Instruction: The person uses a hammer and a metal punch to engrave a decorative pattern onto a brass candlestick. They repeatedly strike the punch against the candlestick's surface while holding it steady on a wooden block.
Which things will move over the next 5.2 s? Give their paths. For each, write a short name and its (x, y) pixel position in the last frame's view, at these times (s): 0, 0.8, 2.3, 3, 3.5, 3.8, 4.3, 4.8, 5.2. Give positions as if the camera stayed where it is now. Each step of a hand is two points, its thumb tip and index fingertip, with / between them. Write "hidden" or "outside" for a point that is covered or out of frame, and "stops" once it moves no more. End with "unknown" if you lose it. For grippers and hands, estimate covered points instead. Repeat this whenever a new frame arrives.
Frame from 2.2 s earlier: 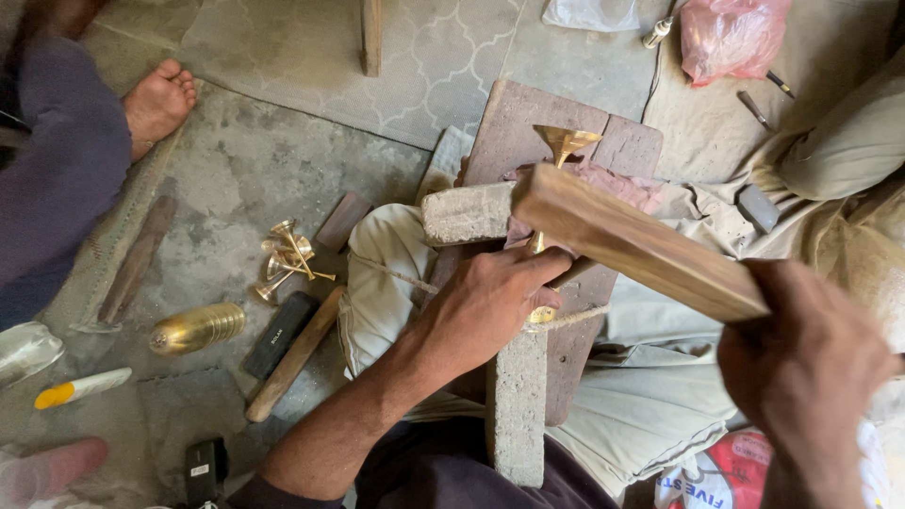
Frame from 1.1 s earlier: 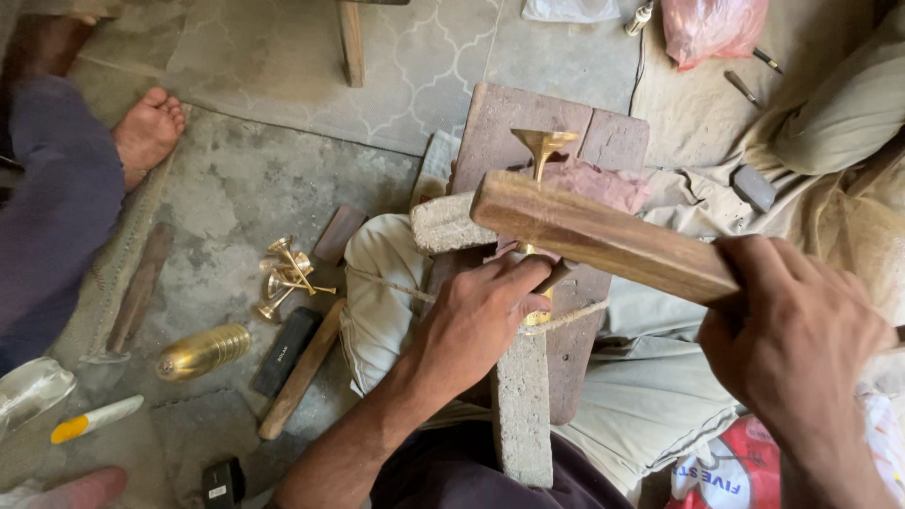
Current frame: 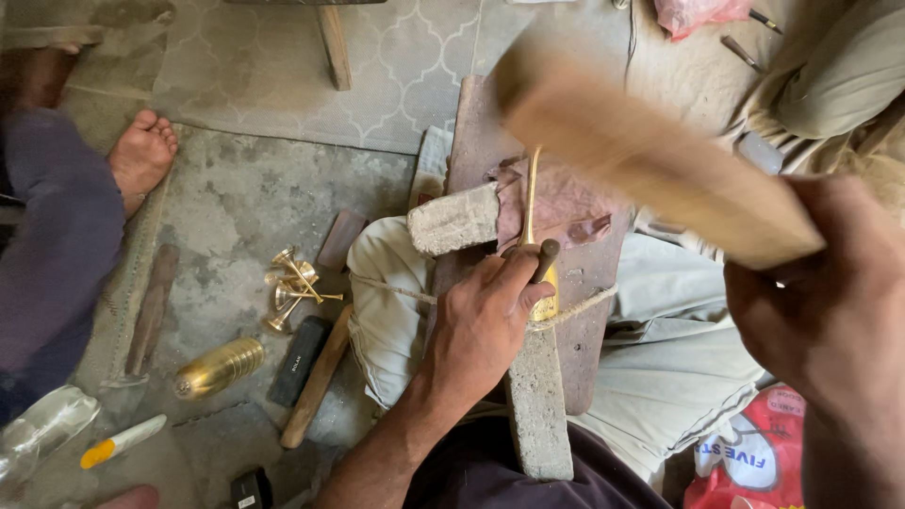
wooden mallet stick: (679, 173) (620, 203) (591, 167) (563, 173) (562, 227) (619, 248) (835, 183) (684, 226) (785, 157)
metal punch: (543, 264) (538, 258) (528, 259) (520, 265) (514, 275) (497, 278) (556, 254) (552, 248) (553, 247)
left hand: (549, 293)/(542, 248) (545, 291)/(534, 250) (545, 281)/(528, 256) (539, 285)/(520, 259) (538, 289)/(518, 281) (526, 281)/(515, 274) (560, 280)/(558, 241) (564, 272)/(551, 245) (558, 277)/(552, 241)
right hand: (734, 248)/(760, 208) (705, 243)/(710, 198) (699, 244)/(703, 190) (688, 226)/(695, 172) (687, 238)/(676, 187) (712, 271)/(716, 244) (719, 263)/(755, 247) (719, 242)/(723, 220) (699, 240)/(722, 214)

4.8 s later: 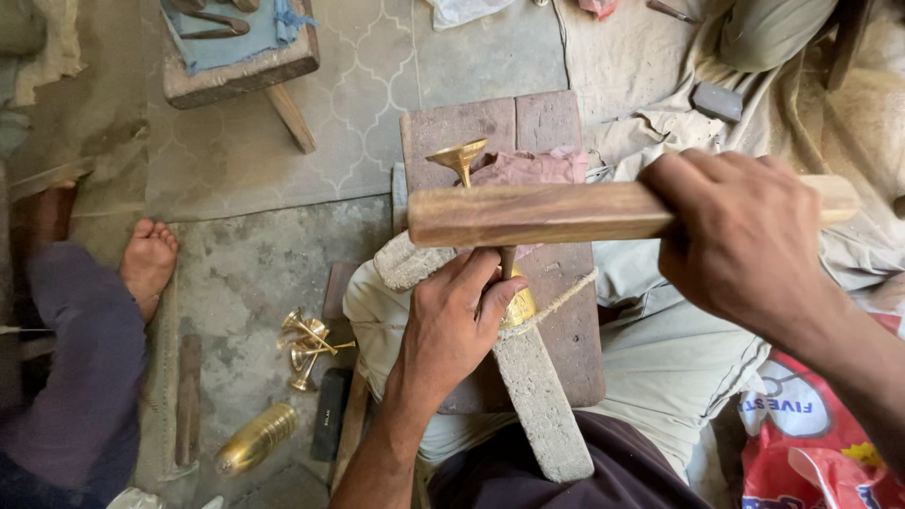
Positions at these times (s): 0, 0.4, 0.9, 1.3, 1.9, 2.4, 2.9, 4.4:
wooden mallet stick: (629, 209) (699, 123) (635, 173) (728, 103) (597, 221) (667, 74) (689, 79) (693, 248)
metal punch: (506, 263) (509, 260) (479, 268) (486, 274) (499, 280) (485, 259) (500, 266) (552, 263)
left hand: (524, 283)/(504, 260) (522, 288)/(506, 255) (502, 284)/(485, 272) (507, 301)/(490, 280) (513, 304)/(494, 280) (509, 287)/(488, 276) (514, 297)/(495, 280) (543, 297)/(547, 254)
right hand: (667, 217)/(662, 195) (643, 221)/(658, 191) (684, 233)/(694, 191) (651, 220)/(671, 152) (671, 224)/(657, 183) (630, 201)/(651, 131) (656, 217)/(684, 161) (724, 288)/(741, 242)

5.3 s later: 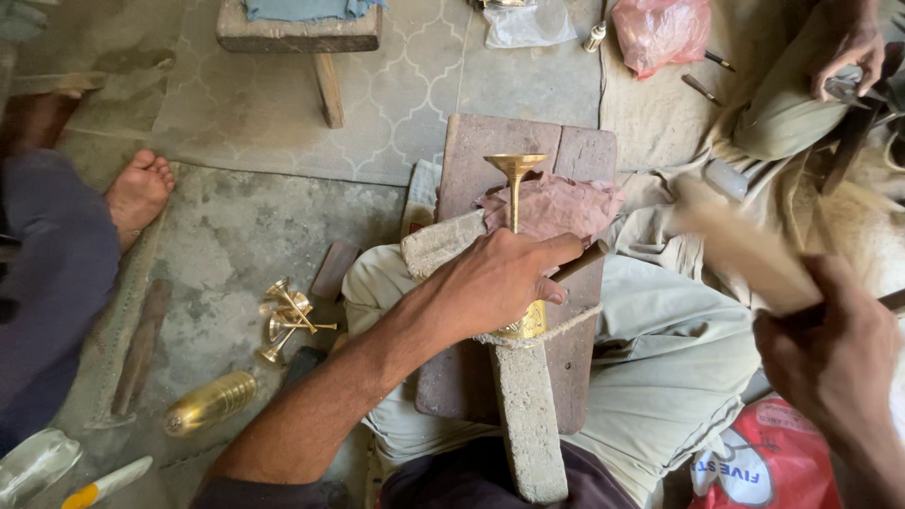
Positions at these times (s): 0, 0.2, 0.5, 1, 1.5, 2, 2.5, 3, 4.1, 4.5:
wooden mallet stick: (764, 264) (723, 270) (821, 250) (777, 246) (800, 207) (804, 178) (788, 164) (860, 129) (758, 198) (865, 107)
metal punch: (578, 263) (576, 266) (577, 258) (574, 266) (576, 258) (570, 255) (565, 248) (571, 240) (568, 245) (570, 237)
left hand: (569, 295)/(571, 255) (564, 302)/(575, 257) (570, 290)/(570, 252) (566, 301)/(563, 261) (572, 297)/(559, 262) (571, 291)/(561, 255) (572, 285)/(552, 256) (573, 278)/(558, 245) stops
right hand: (747, 307)/(773, 271) (738, 309)/(762, 285) (756, 293)/(784, 255) (750, 293)/(770, 252) (753, 277)/(775, 235) (752, 256)/(782, 207) (765, 250)/(781, 201) (797, 238)/(814, 183) (833, 233)/(830, 169) (824, 222)/(845, 135)

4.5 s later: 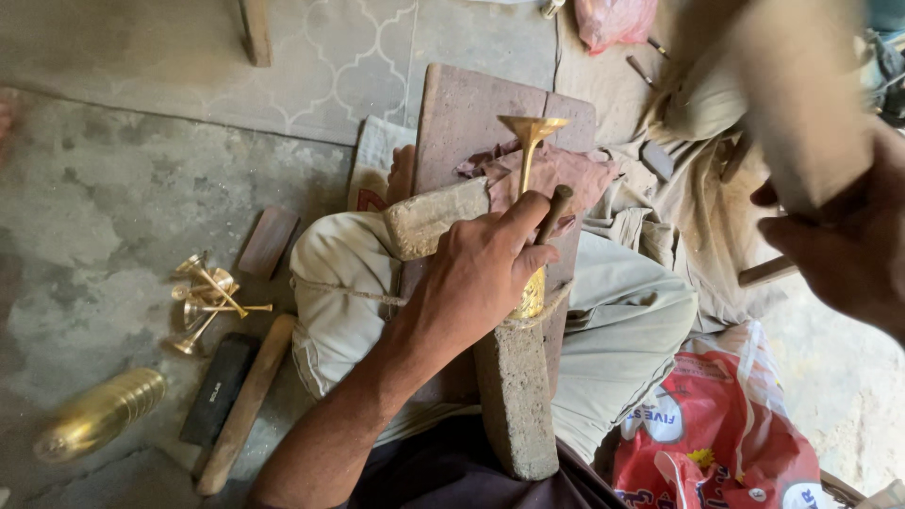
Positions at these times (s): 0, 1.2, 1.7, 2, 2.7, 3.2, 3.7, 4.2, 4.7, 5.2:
wooden mallet stick: (806, 120) (616, 160) (636, 177) (630, 173) (734, 94) (688, 89) (620, 165) (662, 95) (720, 96) (608, 156)
metal punch: (552, 216) (549, 219) (545, 227) (539, 227) (542, 226) (534, 228) (531, 231) (525, 230) (527, 238) (517, 240)
left hand: (557, 256)/(540, 226) (558, 251)/(549, 208) (558, 256)/(545, 204) (554, 255)/(539, 212) (556, 257)/(536, 227) (554, 257)/(531, 238) (554, 257)/(531, 233) (545, 257)/(521, 249) stops
right hand: (758, 214)/(788, 142) (660, 191)/(686, 141) (696, 200)/(714, 154) (691, 195)/(710, 150) (675, 197)/(714, 133) (659, 181)/(680, 128) (691, 178)/(685, 131) (673, 182)/(690, 131) (657, 178)/(683, 103) (701, 165)/(697, 129)

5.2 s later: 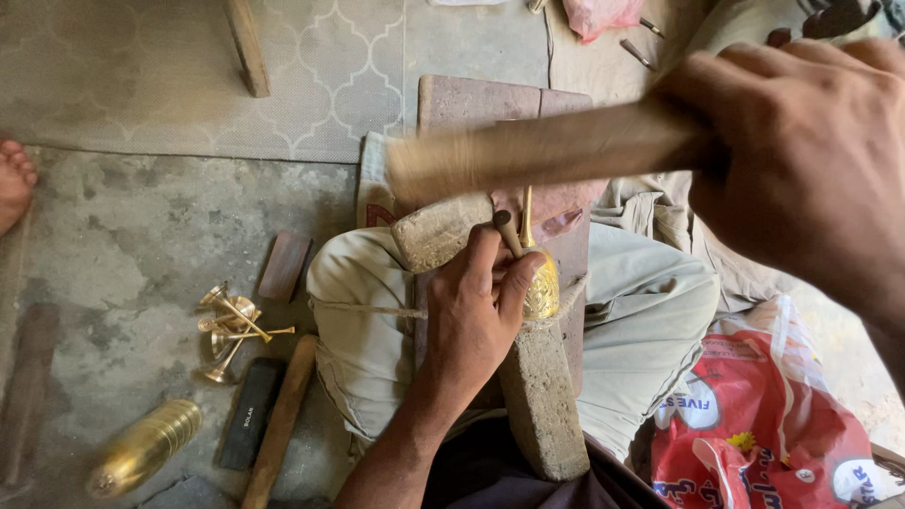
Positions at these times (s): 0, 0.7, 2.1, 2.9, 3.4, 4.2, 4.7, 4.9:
wooden mallet stick: (594, 144) (673, 72) (607, 171) (626, 220) (698, 70) (612, 332) (567, 403) (562, 411)
metal punch: (511, 236) (511, 237) (501, 248) (530, 230) (548, 219) (423, 292) (434, 330) (472, 287)
left hand: (543, 256)/(521, 245) (541, 256)/(516, 251) (536, 261)/(516, 259) (503, 256)/(503, 246) (569, 244)/(543, 229) (454, 306)/(434, 288) (465, 346)/(441, 326) (496, 309)/(478, 292)
right hand: (689, 143)/(681, 108) (663, 159)/(707, 109) (689, 172)/(686, 123) (737, 222)/(757, 171) (697, 181)/(715, 173) (602, 365)/(624, 358) (552, 343)/(567, 313) (545, 371)/(553, 345)

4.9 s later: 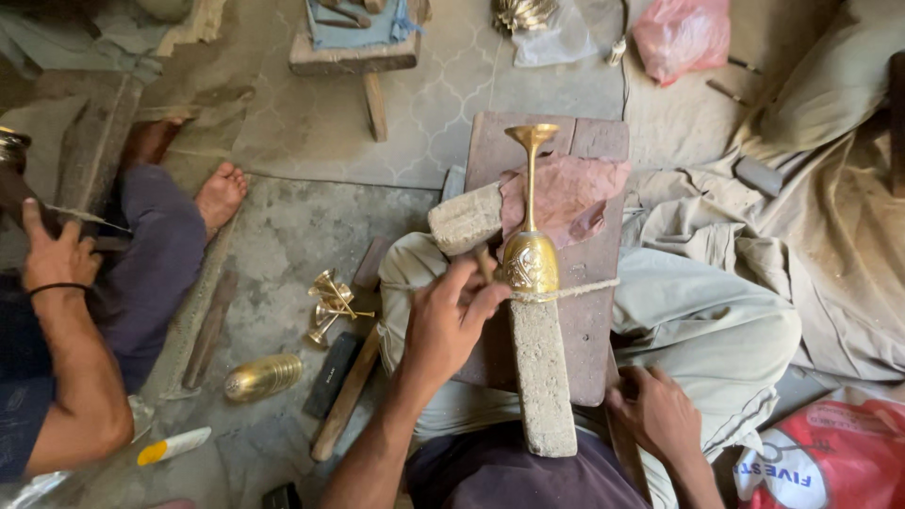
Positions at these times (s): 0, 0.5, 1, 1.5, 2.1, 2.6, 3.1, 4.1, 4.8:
wooden mallet stick: (625, 445) (683, 365) (763, 302) (763, 292) (776, 289) (633, 426) stops
metal punch: (486, 267) (588, 240) (592, 252) (576, 240) (468, 241) (489, 310) (496, 312) (621, 271) (500, 322)
left hand: (504, 287)/(493, 273) (573, 267)/(585, 228) (567, 257)/(581, 244) (547, 250)/(569, 235) (491, 249)/(483, 240) (501, 323)/(487, 291) (508, 326)/(491, 295) (500, 341)/(487, 313) (513, 329)/(518, 333)
right hand: (608, 397)/(625, 375) (667, 390)/(682, 377) (688, 326)/(715, 312) (722, 315)/(726, 296) (720, 365)/(746, 350) (604, 315)/(620, 295) (549, 275)/(539, 235) (583, 279)/(586, 268) (634, 372)/(652, 368)

